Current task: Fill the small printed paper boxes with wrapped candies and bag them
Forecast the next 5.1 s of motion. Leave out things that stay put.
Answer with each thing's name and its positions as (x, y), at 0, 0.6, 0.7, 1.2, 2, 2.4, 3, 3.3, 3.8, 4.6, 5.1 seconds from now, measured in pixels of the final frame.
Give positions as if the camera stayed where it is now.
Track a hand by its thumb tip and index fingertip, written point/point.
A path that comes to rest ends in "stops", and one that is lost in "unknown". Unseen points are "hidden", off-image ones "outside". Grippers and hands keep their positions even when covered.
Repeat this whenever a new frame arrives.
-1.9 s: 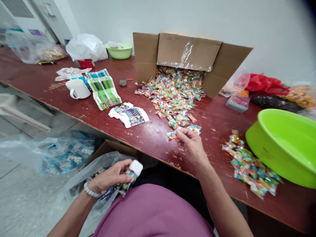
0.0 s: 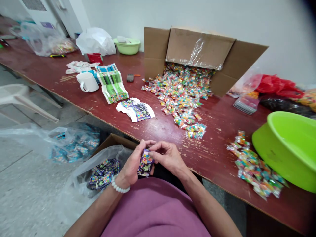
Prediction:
small purple printed candy box: (145, 163) (140, 159) (138, 157) (117, 163) hidden hidden hidden hidden hidden hidden hidden
small purple printed candy box: hidden hidden hidden hidden (141, 131) (143, 156) (147, 150) (147, 149) (148, 158) (144, 159) (146, 159)
left hand: (147, 141)/(157, 145) (142, 142)/(149, 137) (140, 139)/(147, 136) (118, 150)/(120, 147) (112, 139)/(113, 136) (143, 159)/(157, 158) (151, 151)/(148, 144) (148, 148)/(140, 136) (147, 149)/(146, 148) (141, 141)/(153, 151) (144, 142)/(155, 151)
right hand: (148, 153)/(150, 154) (137, 176)/(140, 145) (139, 170)/(139, 142) (130, 149)/(132, 131) (149, 121)/(152, 123) (149, 138)/(146, 138) (149, 142)/(153, 140) (151, 140)/(154, 137) (150, 144)/(151, 140) (149, 145)/(147, 146) (150, 147)/(147, 151)

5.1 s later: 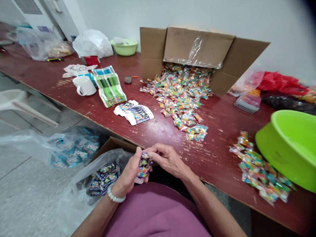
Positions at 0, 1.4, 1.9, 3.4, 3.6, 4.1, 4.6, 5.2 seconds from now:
small purple printed candy box: (144, 167) (141, 168) (145, 168) (141, 170) (138, 165) hidden hidden hidden
left hand: (142, 148)/(154, 157) (144, 170)/(147, 163) (150, 169)/(153, 157) (144, 153)/(151, 151) (139, 148)/(146, 144) (103, 156)/(105, 154) (111, 156)/(113, 150) (117, 154)/(118, 148)
right hand: (149, 154)/(146, 158) (159, 147)/(160, 145) (151, 157)/(151, 163) (140, 179)/(142, 161) (140, 178)/(139, 151) (142, 124)/(148, 114) (147, 118)/(153, 118) (140, 126)/(141, 115)

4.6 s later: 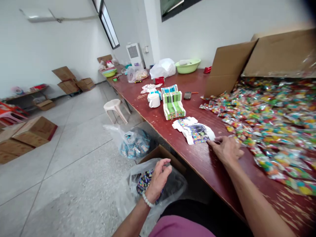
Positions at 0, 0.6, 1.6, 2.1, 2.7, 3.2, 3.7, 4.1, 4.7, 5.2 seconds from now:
small purple printed candy box: hidden (196, 136) (195, 195) (195, 193) (203, 183) (204, 202) (203, 200) (205, 199) (213, 216) (192, 207)
left hand: (170, 167)/(171, 161) (176, 168)/(176, 162) (207, 212)/(209, 209) (216, 206)/(210, 203) (213, 191)/(197, 164) (212, 193)/(206, 181) (204, 174)/(215, 180) (206, 175)/(218, 183) (220, 205)/(218, 201) (197, 218)/(199, 212)
right hand: (210, 138)/(216, 140) (199, 144)/(202, 133) (205, 187)/(200, 190) (208, 193)/(204, 180) (217, 179)/(216, 169) (216, 187)/(213, 181) (216, 187)/(216, 190) (221, 187)/(220, 192) outside outside

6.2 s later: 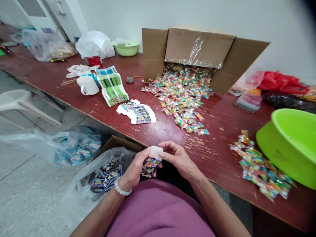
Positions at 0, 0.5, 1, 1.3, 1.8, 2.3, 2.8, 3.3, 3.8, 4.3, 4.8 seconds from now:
small purple printed candy box: (150, 165) (148, 168) (148, 165) (145, 168) (147, 166) (144, 166) (127, 161) hidden hidden hidden hidden
small purple printed candy box: hidden hidden hidden hidden hidden hidden hidden (142, 118) (142, 123) (142, 170) (138, 159)
small purple printed candy box: hidden hidden hidden hidden hidden hidden hidden hidden (145, 130) (138, 129) (138, 129)
left hand: (152, 149)/(161, 155) (148, 145)/(158, 149) (148, 145)/(159, 146) (149, 150)/(157, 144) (147, 145)/(158, 145) (147, 148)/(153, 144) (125, 147)/(130, 145) (114, 154)/(116, 151) (113, 147)/(113, 142) (148, 169)/(157, 169) (148, 155)/(148, 157)
right hand: (159, 154)/(159, 147) (155, 156)/(153, 160) (150, 154)/(153, 157) (149, 159)/(150, 159) (149, 155)/(151, 156) (142, 177)/(145, 153) (133, 161)/(131, 139) (146, 124)/(150, 114) (155, 127)/(156, 129) (145, 153)/(143, 150) (143, 149)/(143, 152)

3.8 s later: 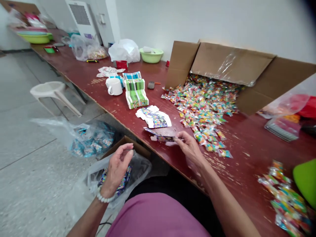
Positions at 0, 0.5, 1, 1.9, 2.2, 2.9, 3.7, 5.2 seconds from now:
small purple printed candy box: (162, 132) (162, 185) (157, 170) (160, 178) (159, 178) (160, 175) (156, 184) (172, 179)
small purple printed candy box: (163, 138) (156, 136) stops
left hand: (133, 151)/(132, 146) (170, 187)/(176, 187) (168, 169)/(165, 170) (162, 164)/(158, 160) (158, 158)/(167, 165) (159, 156)/(169, 174) (159, 183)/(157, 175) (180, 166)/(181, 167)
right hand: (175, 139)/(175, 140) (167, 167)/(163, 162) (165, 162)/(163, 164) (165, 164)/(164, 160) (168, 164)/(164, 165) (166, 162)/(166, 164) (224, 151)/(226, 153) (182, 167)/(181, 161)

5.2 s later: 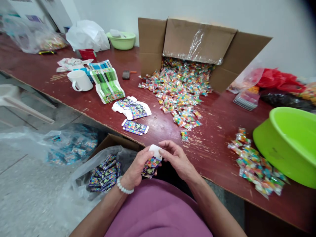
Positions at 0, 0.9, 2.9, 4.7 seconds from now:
small purple printed candy box: (151, 165) (144, 165) hidden hidden
small purple printed candy box: (135, 127) (135, 127) (139, 144) (150, 151)
left hand: (156, 151)/(160, 151) (148, 146)/(154, 148) (137, 152)/(137, 135) (157, 166)/(156, 155)
right hand: (159, 152)/(159, 147) (150, 157)/(150, 159) (139, 140)/(140, 139) unknown

